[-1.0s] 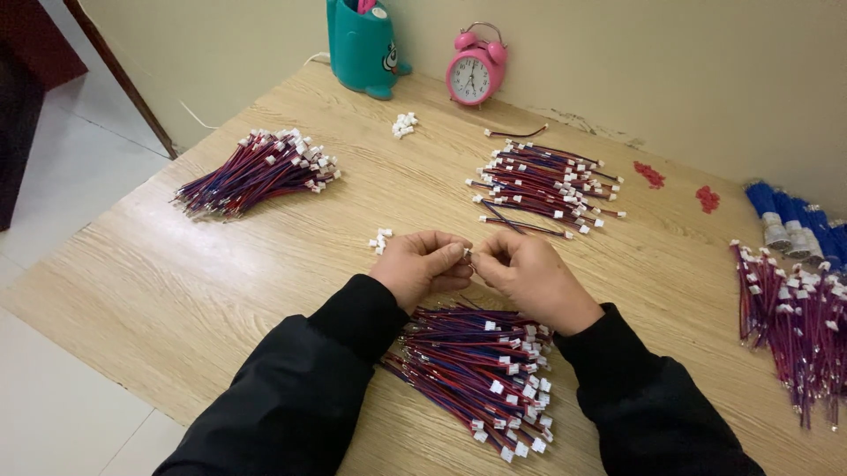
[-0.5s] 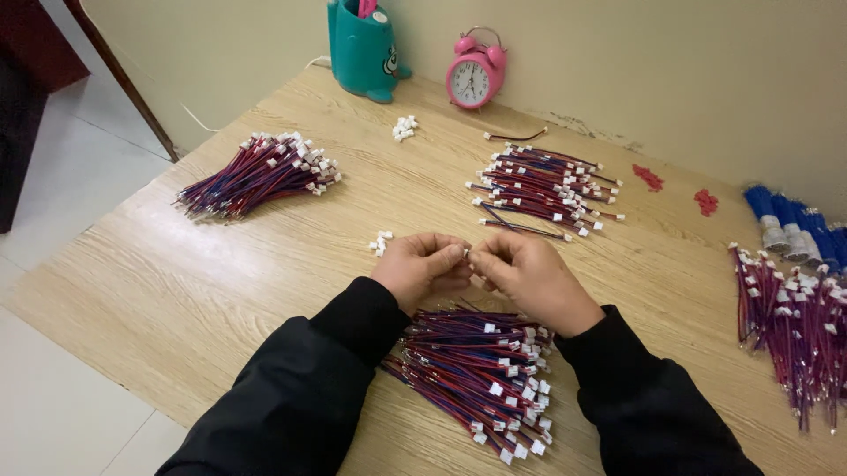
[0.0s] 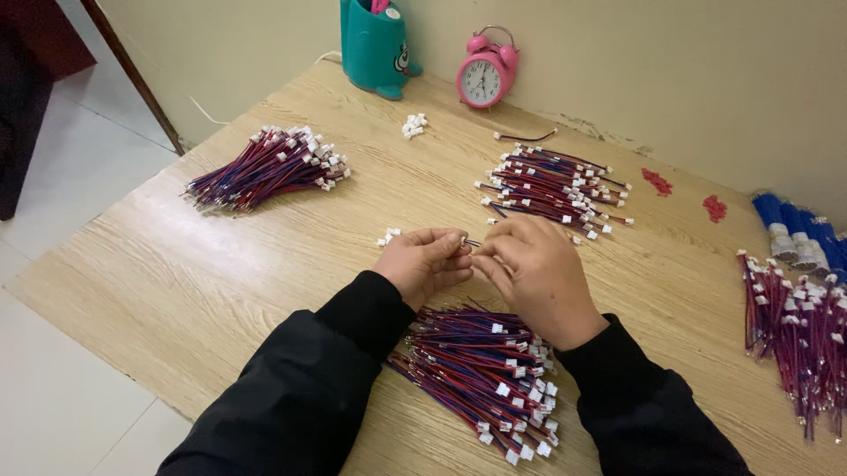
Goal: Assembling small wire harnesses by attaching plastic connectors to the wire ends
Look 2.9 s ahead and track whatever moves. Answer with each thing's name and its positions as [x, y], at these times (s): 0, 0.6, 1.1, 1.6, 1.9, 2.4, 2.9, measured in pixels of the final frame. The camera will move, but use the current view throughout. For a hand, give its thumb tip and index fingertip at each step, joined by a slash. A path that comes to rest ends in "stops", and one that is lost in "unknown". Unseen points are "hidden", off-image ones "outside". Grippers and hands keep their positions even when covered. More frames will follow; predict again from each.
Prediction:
left hand: [459, 236]/[464, 237] [461, 241]/[459, 227] [462, 242]/[459, 227] [459, 241]/[457, 225] [460, 243]/[458, 226] [464, 244]/[462, 226] [462, 241]/[457, 221]

